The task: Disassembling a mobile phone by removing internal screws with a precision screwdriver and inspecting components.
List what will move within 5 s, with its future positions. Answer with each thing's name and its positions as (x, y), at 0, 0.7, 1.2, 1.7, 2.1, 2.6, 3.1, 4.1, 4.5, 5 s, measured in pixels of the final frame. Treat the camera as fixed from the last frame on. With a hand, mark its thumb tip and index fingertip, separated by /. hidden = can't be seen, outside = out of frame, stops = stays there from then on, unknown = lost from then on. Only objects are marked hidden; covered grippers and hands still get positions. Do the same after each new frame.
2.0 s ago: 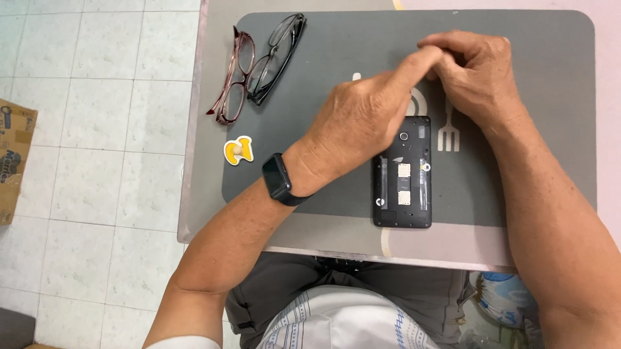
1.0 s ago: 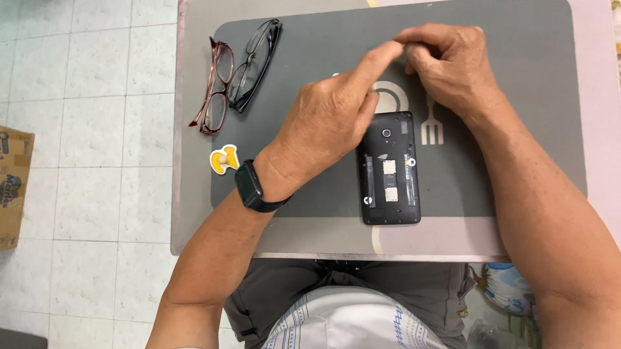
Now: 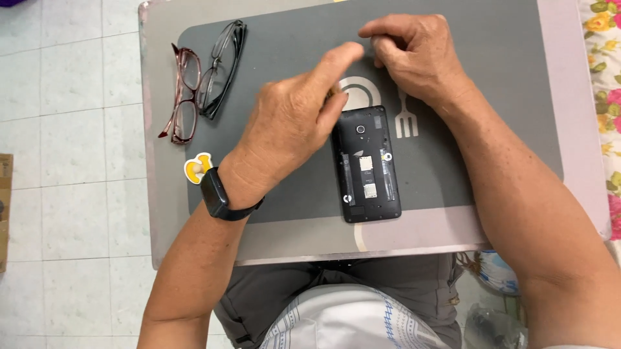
left hand: (335, 95)/(355, 52) (338, 102)/(362, 54) (342, 94)/(355, 50) (334, 102)/(363, 54) (334, 99)/(359, 51) (338, 98)/(355, 50) (332, 95)/(357, 53) (341, 99)/(351, 50) (334, 96)/(351, 49) (341, 91)/(344, 45)

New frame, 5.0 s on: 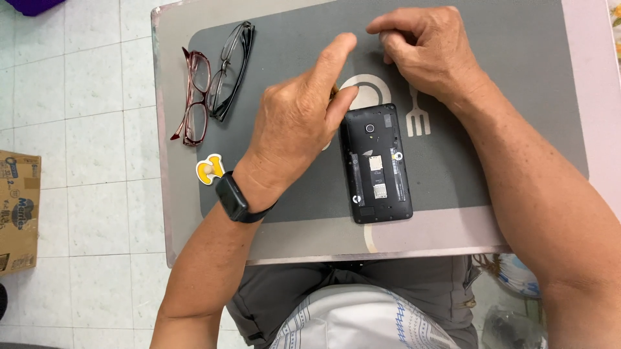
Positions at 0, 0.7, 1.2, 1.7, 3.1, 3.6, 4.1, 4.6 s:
left hand: (348, 89)/(350, 42) (340, 95)/(366, 43) (347, 96)/(363, 42) (347, 95)/(356, 44) (340, 91)/(356, 48) (338, 87)/(357, 52) (339, 87)/(351, 53) (351, 79)/(336, 66)

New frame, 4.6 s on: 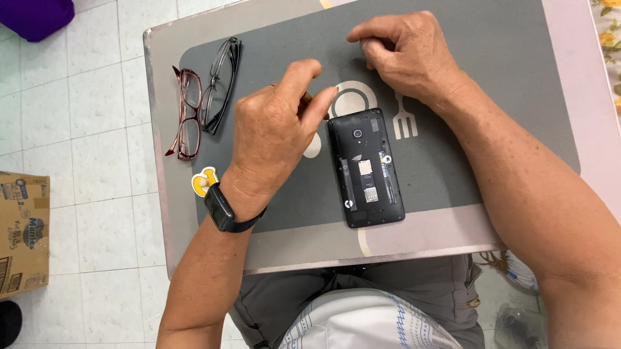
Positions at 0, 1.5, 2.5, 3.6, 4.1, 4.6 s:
brass-colored precision screwdriver: (306, 98) (288, 78) (257, 52) (264, 33) (255, 36) (232, 58)
tiny black screw: hidden (324, 83) (314, 43) stops
left hand: (331, 89)/(314, 78) (288, 55)/(279, 81) (256, 51)/(256, 52) (257, 43)/(262, 34) (249, 46)/(248, 30) (239, 48)/(242, 56)
right hand: (376, 43)/(349, 40) (328, 86)/(322, 82) (331, 41)/(325, 45) unknown

